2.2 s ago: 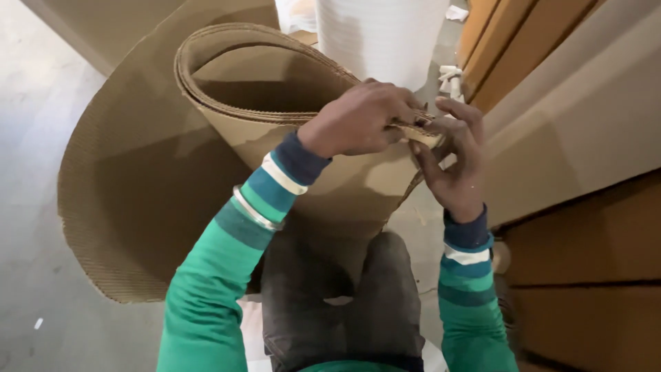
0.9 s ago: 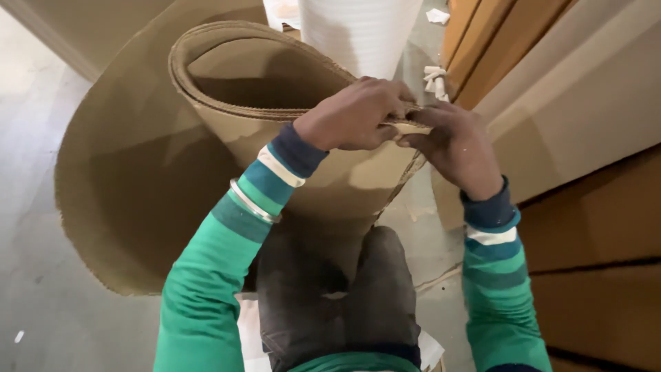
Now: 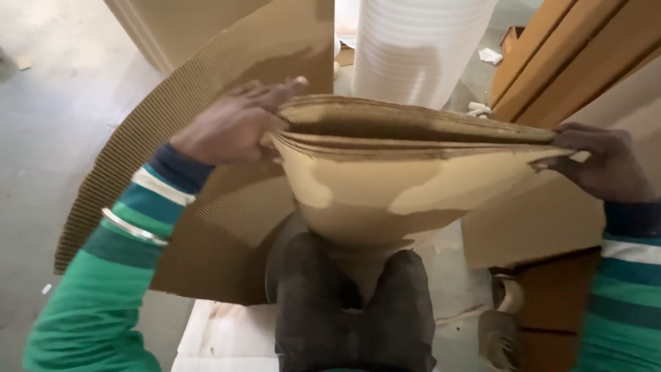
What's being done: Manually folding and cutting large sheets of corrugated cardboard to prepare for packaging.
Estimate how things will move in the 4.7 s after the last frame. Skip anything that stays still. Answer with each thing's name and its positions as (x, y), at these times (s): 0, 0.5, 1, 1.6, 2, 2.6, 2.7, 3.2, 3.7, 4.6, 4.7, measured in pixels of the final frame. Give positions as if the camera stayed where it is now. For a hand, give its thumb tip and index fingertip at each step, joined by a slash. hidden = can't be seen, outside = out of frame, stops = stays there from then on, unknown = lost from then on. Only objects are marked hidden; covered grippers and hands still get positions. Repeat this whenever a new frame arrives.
folded corrugated cardboard bundle: (387, 181) (392, 187) (393, 189) (408, 189) (393, 189) stops
left hand: (278, 165)/(279, 141) (287, 166)/(304, 134) (303, 184)/(299, 130) (316, 150)/(296, 140) (324, 118)/(304, 112) (319, 127)/(348, 115) (321, 125)/(350, 113) (321, 123)/(343, 111) (318, 118)/(333, 101) (317, 123)/(328, 100) (315, 129)/(329, 105)
right hand: (542, 165)/(547, 146) (553, 167)/(555, 152) (539, 172)/(552, 149) (538, 165)/(560, 150) (533, 166)/(554, 150) (534, 163)/(556, 148) (533, 162)/(557, 148) (536, 158)/(554, 146) (537, 160)/(556, 146) (539, 162)/(563, 150) (541, 160)/(564, 149)

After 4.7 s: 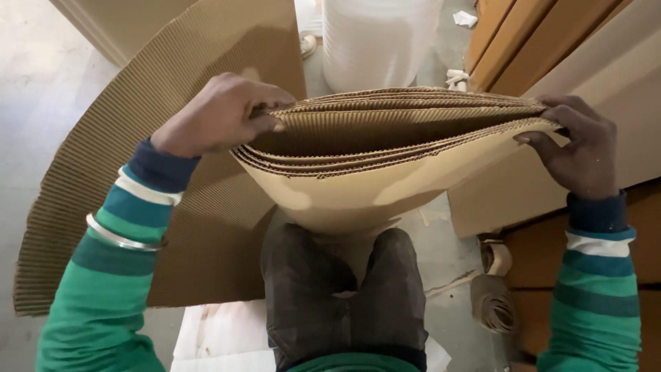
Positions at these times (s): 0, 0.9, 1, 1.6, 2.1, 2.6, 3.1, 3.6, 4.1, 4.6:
folded corrugated cardboard bundle: (369, 180) (374, 177) (374, 177) (369, 182) (381, 175) (381, 178) (381, 171) (380, 167) (388, 165) (351, 165)
left hand: (281, 124)/(294, 97) (261, 135)/(255, 126) (268, 153)/(260, 125) (270, 177)/(261, 123) (268, 166)/(257, 126) (256, 159)/(241, 125) (264, 143)/(245, 113) (260, 131)/(223, 70) (309, 170)/(303, 54) (467, 115)/(478, 94)
right hand: (520, 135)/(542, 122) (531, 131)/(554, 118) (532, 131)/(552, 117) (520, 135)/(541, 117) (521, 140)/(544, 126) (521, 139)/(544, 128) (523, 136)/(574, 115) (508, 136)/(575, 97) (502, 129)/(545, 95) (494, 129)/(538, 101)

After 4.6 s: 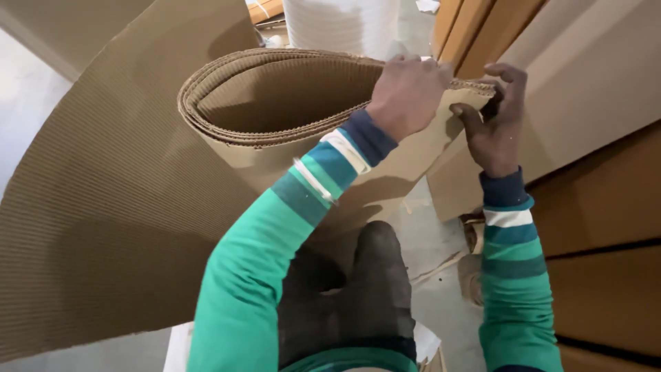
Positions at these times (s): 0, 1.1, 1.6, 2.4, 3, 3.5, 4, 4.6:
folded corrugated cardboard bundle: (325, 155) (316, 143) (307, 147) (314, 141) (313, 140) (316, 137) (326, 132) (331, 135)
left hand: (428, 96)/(436, 75) (281, 107)/(254, 83) (279, 106)/(257, 83) (247, 101)/(229, 77) (243, 91)/(194, 48) (240, 97)/(210, 93) (227, 118)/(225, 80) (222, 113)/(205, 105)
right hand: (454, 107)/(489, 76) (426, 90)/(452, 37) (299, 100)/(284, 65) (252, 109)/(243, 70) (254, 102)/(240, 63) (255, 109)/(250, 72) (258, 111)/(247, 75) (334, 98)/(342, 63)

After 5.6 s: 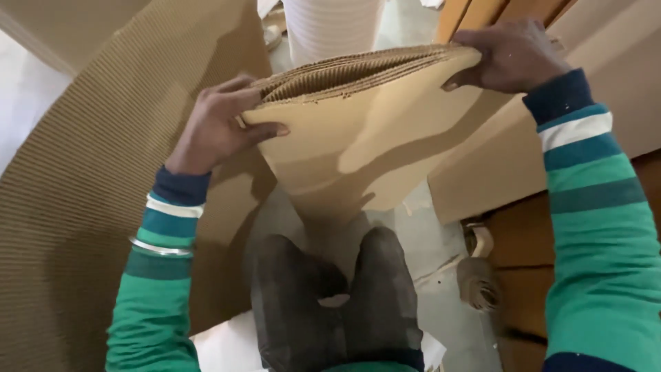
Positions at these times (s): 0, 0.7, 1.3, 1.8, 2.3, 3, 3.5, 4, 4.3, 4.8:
left hand: (286, 135)/(245, 116) (289, 129)/(263, 104) (293, 120)/(263, 102) (292, 116)/(253, 107) (294, 116)/(251, 107) (292, 113)/(248, 107) stops
right hand: (449, 86)/(454, 47) (446, 75)/(455, 35) (445, 72)/(454, 37) (447, 72)/(456, 30) (447, 71)/(460, 38) (450, 71)/(465, 36) (448, 71)/(465, 38) (448, 70)/(465, 39) (448, 70)/(465, 39) (447, 69)/(459, 33)

